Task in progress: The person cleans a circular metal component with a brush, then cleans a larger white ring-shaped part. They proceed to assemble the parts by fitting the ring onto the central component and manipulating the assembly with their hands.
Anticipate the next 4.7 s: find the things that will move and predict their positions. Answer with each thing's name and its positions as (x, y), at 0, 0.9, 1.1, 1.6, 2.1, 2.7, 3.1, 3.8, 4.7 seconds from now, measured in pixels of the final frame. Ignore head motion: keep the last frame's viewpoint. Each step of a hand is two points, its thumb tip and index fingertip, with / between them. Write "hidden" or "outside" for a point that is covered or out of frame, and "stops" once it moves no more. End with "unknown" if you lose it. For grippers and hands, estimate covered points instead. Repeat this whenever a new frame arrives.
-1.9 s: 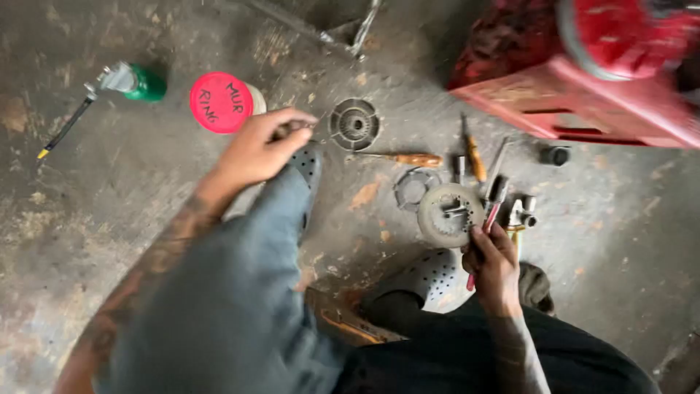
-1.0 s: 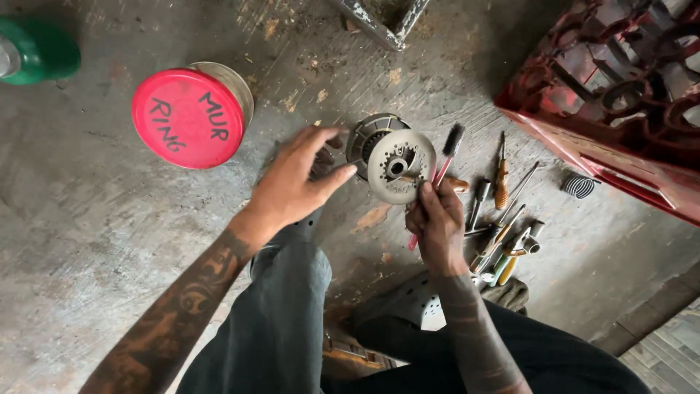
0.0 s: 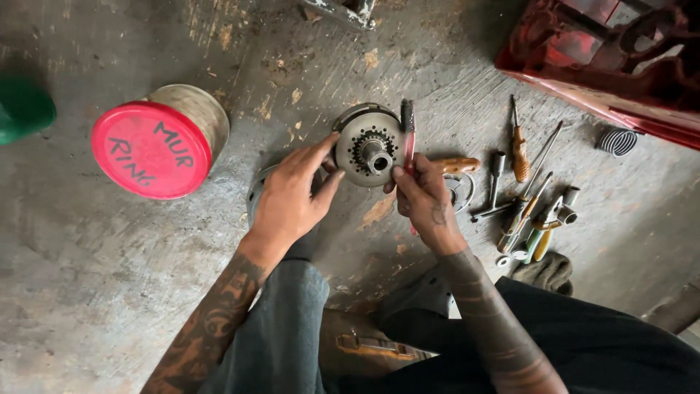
pink toothbrush with dark bristles: (410, 160) (400, 162) (398, 163) (400, 162) (404, 160) (395, 165) stops
perforated metal disc: (371, 149) (358, 150) (357, 151) (360, 151) (356, 151) stops
left hand: (339, 174)/(339, 136) (341, 162)/(332, 121) (340, 160)/(333, 119) (340, 160)/(333, 120) (341, 156)/(333, 119) (342, 152)/(335, 113) (340, 154)/(336, 115) (339, 148)/(336, 117) (345, 154)/(335, 117)
right hand: (400, 169)/(400, 171) (394, 172)/(406, 153) (392, 171)/(406, 152) (391, 174)/(409, 151) (394, 172)/(415, 142) (384, 179)/(400, 140) (382, 178)/(398, 137) (382, 173)/(395, 132) (384, 176)/(403, 131)

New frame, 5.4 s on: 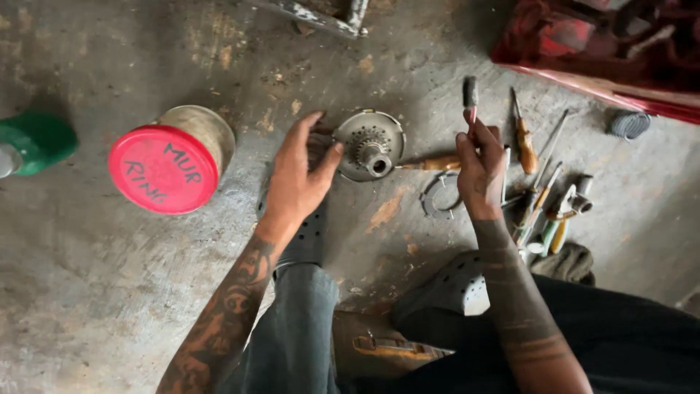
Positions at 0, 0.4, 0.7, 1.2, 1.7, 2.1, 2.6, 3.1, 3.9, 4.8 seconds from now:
pink toothbrush with dark bristles: (474, 126) (471, 108) (476, 104) (474, 97) (474, 97) (474, 97) (474, 97) (474, 97) (538, 111) hidden
flat silver ring with outer tabs: (444, 195) (444, 195) (444, 195) (454, 177) (451, 183) (436, 209) (404, 230) (400, 214) (370, 198) hidden
left hand: (342, 150)/(323, 114) (338, 146)/(322, 107) (340, 144)/(321, 104) (341, 147)/(326, 108) (336, 148)/(323, 113) (400, 219)/(411, 179) (419, 272)/(435, 190) (401, 222)/(416, 184) (314, 157)/(410, 139) unknown
right hand: (460, 137)/(469, 113) (461, 116)/(467, 104) (476, 108)/(484, 99) (460, 184)/(481, 172) (468, 188)/(481, 185) (453, 214)/(468, 208) (411, 232)/(423, 216) (472, 152)/(477, 137) (528, 122)/(545, 114) unknown

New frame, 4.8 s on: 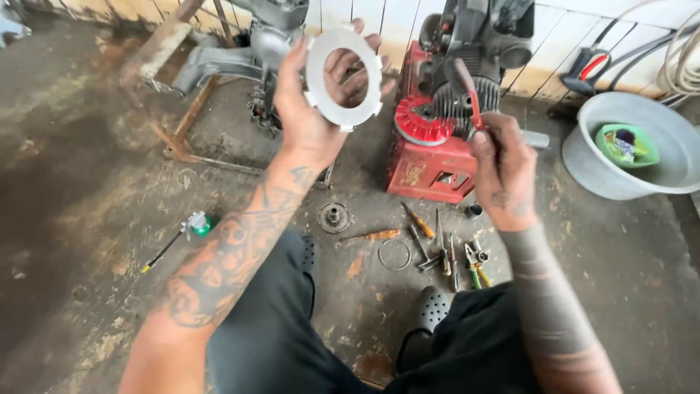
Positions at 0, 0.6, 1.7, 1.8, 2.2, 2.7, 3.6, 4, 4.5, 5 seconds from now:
pink toothbrush with dark bristles: (476, 113) (418, 167) (452, 151) (410, 168) (445, 147) (409, 161) (437, 147) (471, 123) (479, 130) (463, 140)
flat silver ring with outer tabs: (343, 78) (376, 103) (371, 111) (377, 112) (368, 111) (364, 110) (372, 121) (377, 128) (385, 132) (379, 135)
left hand: (300, 48)/(359, 26) (324, 72)/(384, 51) (321, 79)/(388, 57) (328, 82)/(392, 58) (317, 82)/(379, 55) (308, 80)/(376, 55) (325, 77)/(391, 76) (334, 85)/(391, 87) (341, 87)/(400, 91) (337, 89)/(397, 101)
right hand: (478, 140)/(479, 120) (413, 174)/(417, 166) (439, 150)/(441, 146) (407, 173)/(411, 162) (441, 140)/(439, 137) (413, 162)/(413, 156) (438, 150)/(433, 153) (468, 124)/(474, 117) (480, 133)/(480, 125) (466, 143)/(469, 139)

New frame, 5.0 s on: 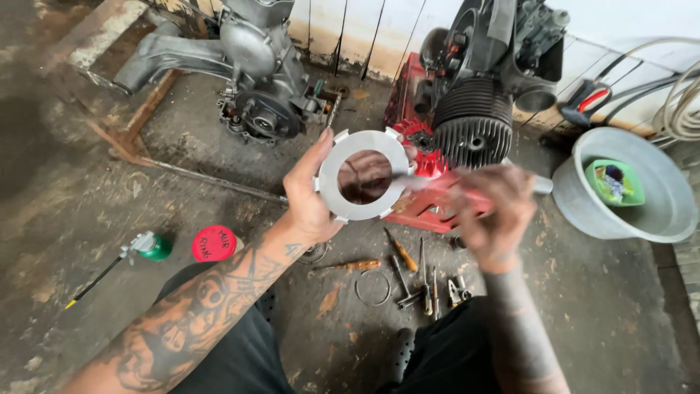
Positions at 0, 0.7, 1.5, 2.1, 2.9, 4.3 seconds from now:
pink toothbrush with dark bristles: (448, 182) (438, 185) (448, 184) (428, 190) (408, 202) (428, 182)
flat silver ring with outer tabs: (364, 175) (378, 196) (390, 214) (387, 218) (385, 205) (344, 158)
left hand: (322, 129)/(382, 142) (344, 147)/(392, 162) (385, 170)/(414, 177) (379, 168)/(413, 181) (397, 203)/(407, 173) (295, 125)/(356, 105)
right hand: (453, 185)/(456, 181) (443, 187)/(452, 176) (447, 188)/(455, 177) (437, 191)/(442, 184) (410, 203)/(415, 194) (428, 189)/(434, 174)

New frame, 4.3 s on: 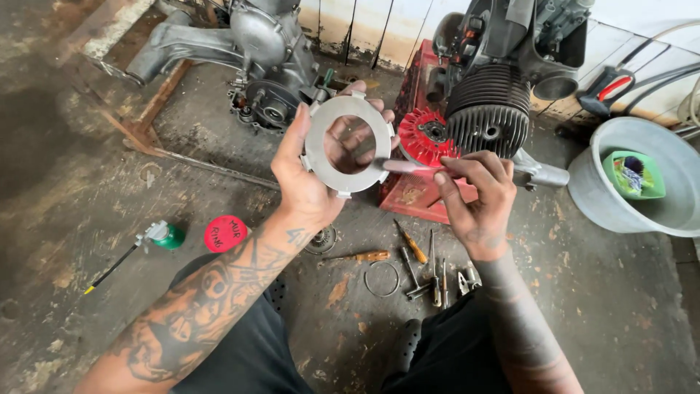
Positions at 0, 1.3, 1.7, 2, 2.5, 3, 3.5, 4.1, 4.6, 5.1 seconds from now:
pink toothbrush with dark bristles: (435, 171) (443, 175) (454, 162) (446, 168) (459, 159) (468, 148) (472, 152) (427, 173) (430, 175) (429, 168)
flat silver ring with outer tabs: (349, 143) (361, 158) (359, 157) (363, 157) (374, 167) (380, 173) (385, 181) (385, 182) (391, 199) (385, 191)
left hand: (298, 108)/(362, 88) (317, 107)/(380, 118) (313, 100)/(382, 113) (322, 113)/(373, 123) (344, 116)/(394, 127) (350, 118)/(395, 133) (352, 125)/(402, 146) (353, 133)/(392, 150) (379, 147)/(411, 165) (377, 146)/(408, 152)
right hand: (436, 177)/(442, 163) (449, 175)/(443, 176) (459, 163)/(459, 161) (458, 175)/(453, 173) (463, 161)/(472, 150) (471, 155)/(482, 144) (474, 155)/(482, 147) (433, 177)/(443, 164) (433, 176)/(439, 169) (442, 173)/(441, 183)

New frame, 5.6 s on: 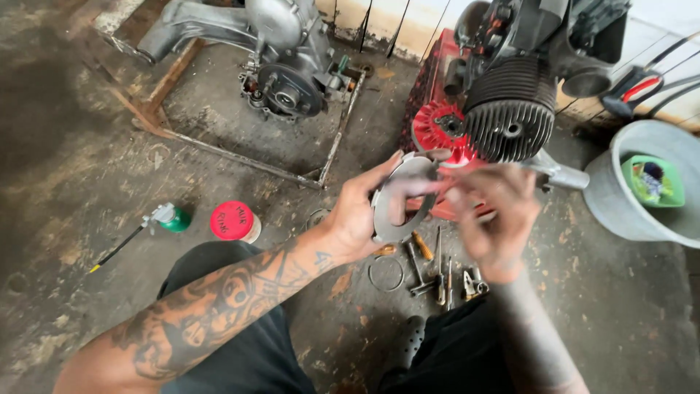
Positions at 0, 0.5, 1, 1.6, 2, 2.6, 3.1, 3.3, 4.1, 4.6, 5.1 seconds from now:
pink toothbrush with dark bristles: (437, 186) (438, 180) (407, 212) (417, 195) (423, 197) (433, 193) (447, 179) (467, 165) (471, 163) (458, 160) (444, 179)
flat silver ring with outer tabs: (405, 199) (404, 196) (391, 176) (365, 152) (362, 151) (370, 162) (377, 168) (387, 171) (398, 184) (409, 205) (406, 204)
left hand: (396, 150)/(434, 156) (390, 150)/(421, 162) (372, 116)/(419, 147) (330, 125)/(381, 98) (321, 124)/(371, 93) (332, 129)/(388, 108) (333, 130)/(369, 134) (348, 137)/(386, 140) (377, 149)/(417, 150) (382, 148)/(434, 169) (364, 139)/(434, 162)
right hand: (445, 187)/(452, 179) (446, 185)/(453, 170) (416, 209)/(422, 204) (425, 200)/(431, 193) (433, 200)/(439, 192) (441, 198)/(449, 185) (452, 181)/(456, 177) (470, 170)/(478, 162) (476, 168)/(482, 163) (468, 164)/(476, 155) (451, 181)/(456, 188)

